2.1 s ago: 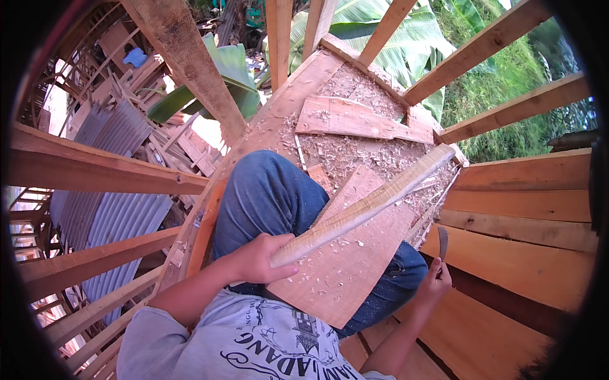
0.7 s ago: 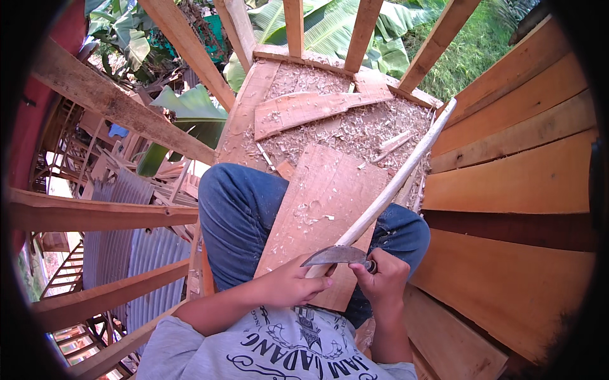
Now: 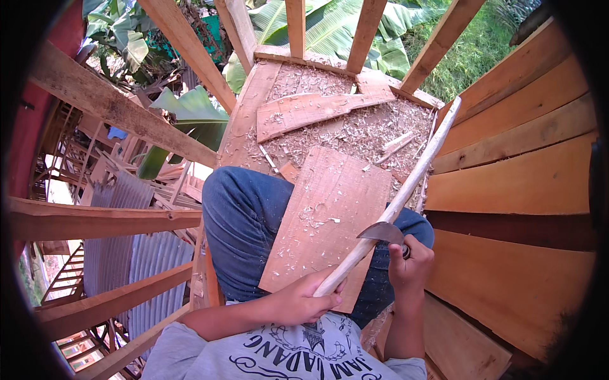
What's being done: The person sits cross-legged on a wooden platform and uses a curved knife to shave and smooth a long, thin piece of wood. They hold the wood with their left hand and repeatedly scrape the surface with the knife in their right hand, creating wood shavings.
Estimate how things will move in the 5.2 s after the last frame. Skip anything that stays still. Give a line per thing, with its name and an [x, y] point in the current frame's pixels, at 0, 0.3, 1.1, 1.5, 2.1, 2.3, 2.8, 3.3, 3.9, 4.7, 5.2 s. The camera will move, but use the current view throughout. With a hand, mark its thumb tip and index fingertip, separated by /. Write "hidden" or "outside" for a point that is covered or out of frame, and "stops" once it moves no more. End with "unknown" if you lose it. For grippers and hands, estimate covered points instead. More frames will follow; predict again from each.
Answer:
long curved wooden stick: [400, 201] [402, 204] [411, 211] [410, 210] [405, 204] [398, 204] [392, 202] [403, 208] [411, 216] [399, 199] [399, 211]
curved knife: [392, 235] [423, 208] [396, 240] [370, 259] [348, 271] [384, 234] [390, 225] [346, 273] [379, 254] [358, 252] [399, 228]
left hand: [342, 300]/[338, 294] [336, 303]/[333, 298] [327, 295]/[326, 287] [325, 291]/[326, 275] [320, 287]/[320, 272] [321, 289]/[321, 274] [319, 292]/[322, 275] [319, 295]/[323, 277] [323, 299]/[328, 285] [309, 282]/[311, 264] [309, 288]/[312, 271]
right hand: [382, 242]/[401, 254] [395, 235]/[408, 247] [392, 241]/[401, 246] [376, 255]/[391, 258] [360, 261]/[382, 263] [371, 250]/[391, 255] [379, 238]/[389, 249] [367, 252]/[381, 257] [395, 249]/[395, 255] [362, 255]/[382, 257] [391, 238]/[397, 246]

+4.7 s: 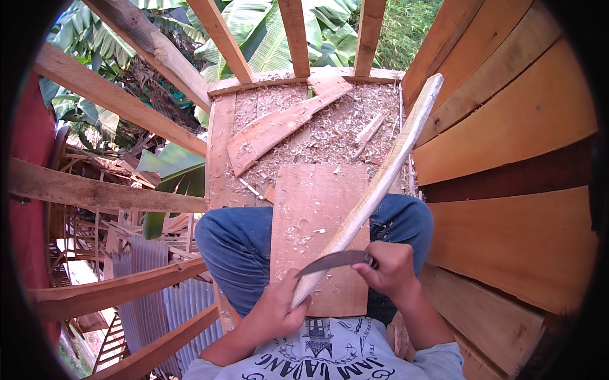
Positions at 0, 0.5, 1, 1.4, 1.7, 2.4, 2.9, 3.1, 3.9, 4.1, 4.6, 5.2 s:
long curved wooden stick: [376, 192] [380, 204] [362, 196] [359, 194] [374, 204] [369, 192] [348, 201] [350, 208] [342, 197] [335, 182] [343, 201] [334, 198]
curved knife: [349, 257] [384, 221] [362, 228] [366, 219] [426, 173] [414, 218] [369, 231] [374, 217] [353, 226] [319, 255] [344, 226] [321, 240]
left hand: [309, 298]/[307, 280] [311, 303]/[310, 287] [305, 298]/[300, 280] [303, 298]/[303, 281] [304, 303]/[305, 288] [292, 288]/[288, 271] [272, 273]/[268, 256] [270, 275]/[269, 255] [265, 271]/[269, 252] stops
right hand: [352, 260]/[376, 255] [377, 235]/[390, 239] [351, 252]/[370, 252] [360, 238]/[377, 242] [402, 201]/[401, 219] [395, 231]/[406, 232] [374, 249]/[370, 239] [366, 245]/[357, 239] [341, 251]/[339, 257] [326, 267]/[328, 272] [333, 245]/[338, 260] [314, 261]/[318, 264]

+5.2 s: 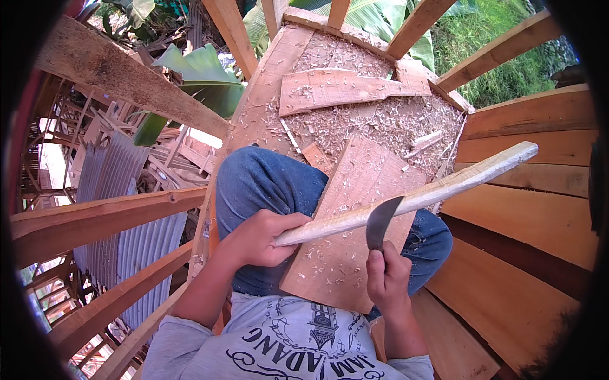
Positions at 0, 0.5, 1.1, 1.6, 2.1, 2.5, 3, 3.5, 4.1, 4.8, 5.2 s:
long curved wooden stick: [407, 201] [404, 202] [404, 200] [404, 197] [405, 190] [393, 175] [388, 148] [391, 154] [327, 268] [381, 276] [371, 256]
curved knife: [376, 236] [352, 239] [347, 239] [363, 236] [393, 224] [345, 225] [347, 249] [388, 270] [448, 296] [487, 286] [448, 269]
left hand: [299, 245]/[313, 227] [297, 245]/[313, 226] [294, 244]/[312, 226] [294, 243]/[310, 226] [289, 241]/[308, 223] [285, 239]/[301, 226] [290, 234]/[294, 223] [372, 276]/[376, 258] [400, 304]/[405, 277] [338, 279]/[338, 246] [352, 280]/[331, 258]
right hand: [361, 255]/[361, 258] [365, 253]/[365, 259] [360, 253]/[359, 261] [367, 251]/[367, 257] [371, 245]/[370, 254] [354, 249]/[354, 252] [350, 275]/[351, 274] [368, 292]/[373, 286] [421, 306]/[427, 301] [470, 288]/[470, 289] [441, 285]/[435, 278]

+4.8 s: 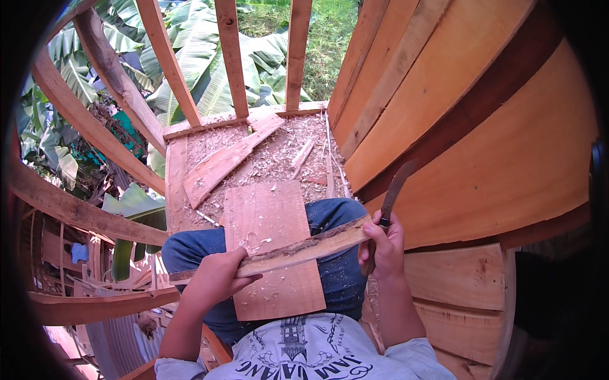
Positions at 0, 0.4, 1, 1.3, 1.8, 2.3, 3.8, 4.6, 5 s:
long curved wooden stick: [276, 259] [273, 254] [276, 246] [282, 253] [284, 258] [284, 259] [279, 254] [279, 246] [283, 249]
curved knife: [388, 205] [343, 223] [319, 232] [344, 206] [330, 216] [305, 247] [351, 186] [358, 195] [302, 249]
left hand: [260, 282]/[243, 259] [269, 277]/[249, 271] [272, 280]/[253, 283] [277, 286]/[255, 287] [277, 289]/[259, 287] [278, 290]/[258, 290] [272, 281]/[256, 282] [274, 267]/[269, 273] [288, 283]/[276, 287]
right hand: [369, 220]/[375, 221] [343, 237]/[342, 237] [325, 236]/[346, 240] [334, 219]/[359, 229] [314, 238]/[344, 240] [313, 237]/[342, 239] [352, 194]/[353, 214] [349, 201]/[348, 217] [300, 253]/[325, 254]

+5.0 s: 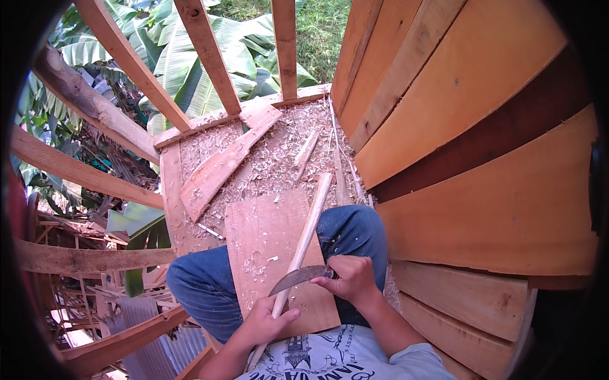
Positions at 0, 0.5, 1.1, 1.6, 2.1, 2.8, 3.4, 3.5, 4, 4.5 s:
long curved wooden stick: [291, 273] [305, 302] [237, 286] [179, 231] [182, 200] [213, 221] [291, 263] [302, 262] [302, 272] [321, 276]
curved knife: [312, 273] [397, 203] [386, 303] [391, 311] [400, 341] [391, 314] [314, 278] [317, 269] [396, 208] [350, 253]
wide rectangular wooden board: [278, 261] [278, 261] [278, 261] [253, 270] [240, 261] [267, 278] [268, 268] stops
left hand: [298, 310]/[286, 313] [300, 336]/[287, 336] [255, 316]/[247, 314] [195, 243]/[195, 238] [194, 203]/[197, 196] [222, 238]/[224, 222] [289, 305]/[288, 308] [299, 309]/[295, 310] [293, 319]/[295, 320] [311, 324]/[307, 323]
right hand: [309, 279]/[337, 274] [385, 220]/[390, 237] [382, 310]/[385, 313] [385, 321]/[393, 314] [396, 348]/[398, 345] [387, 319]/[392, 321] [312, 288]/[345, 281] [311, 280]/[347, 273] [385, 223]/[398, 239] [338, 266]/[375, 254]

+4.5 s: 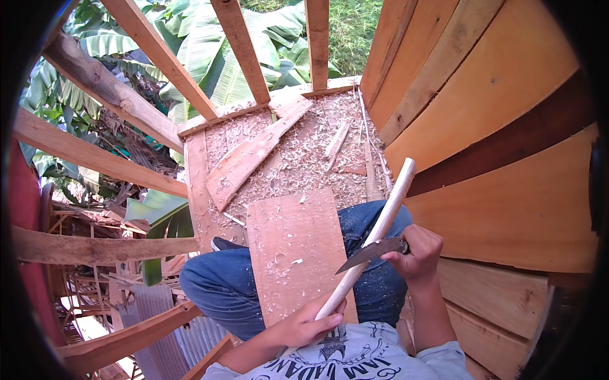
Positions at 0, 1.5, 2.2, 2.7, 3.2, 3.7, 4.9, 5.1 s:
long curved wooden stick: [355, 269] [342, 264] [248, 229] [245, 203] [249, 214] [258, 214] [354, 270] [350, 282]
curved knife: [385, 246] [347, 270] [387, 244] [351, 248] [415, 265] [401, 258] [366, 267] [402, 219]
wide rectangular wooden board: [299, 258] [299, 258] [307, 268] [299, 263] [323, 279] [321, 272] [318, 260] [318, 260]
left hand: [344, 317]/[338, 316] [335, 313]/[334, 309] [259, 243]/[251, 238] [253, 202]/[251, 199] [267, 230]/[270, 220] [269, 224]/[275, 206] [335, 319]/[336, 312] [331, 329]/[331, 320]
right hand: [374, 258]/[407, 247] [362, 254]/[374, 250] [386, 255]/[378, 258] [353, 261]/[353, 267] [402, 273]/[396, 292] [391, 268]/[390, 286] [351, 285]/[386, 272] [367, 261]/[395, 255]

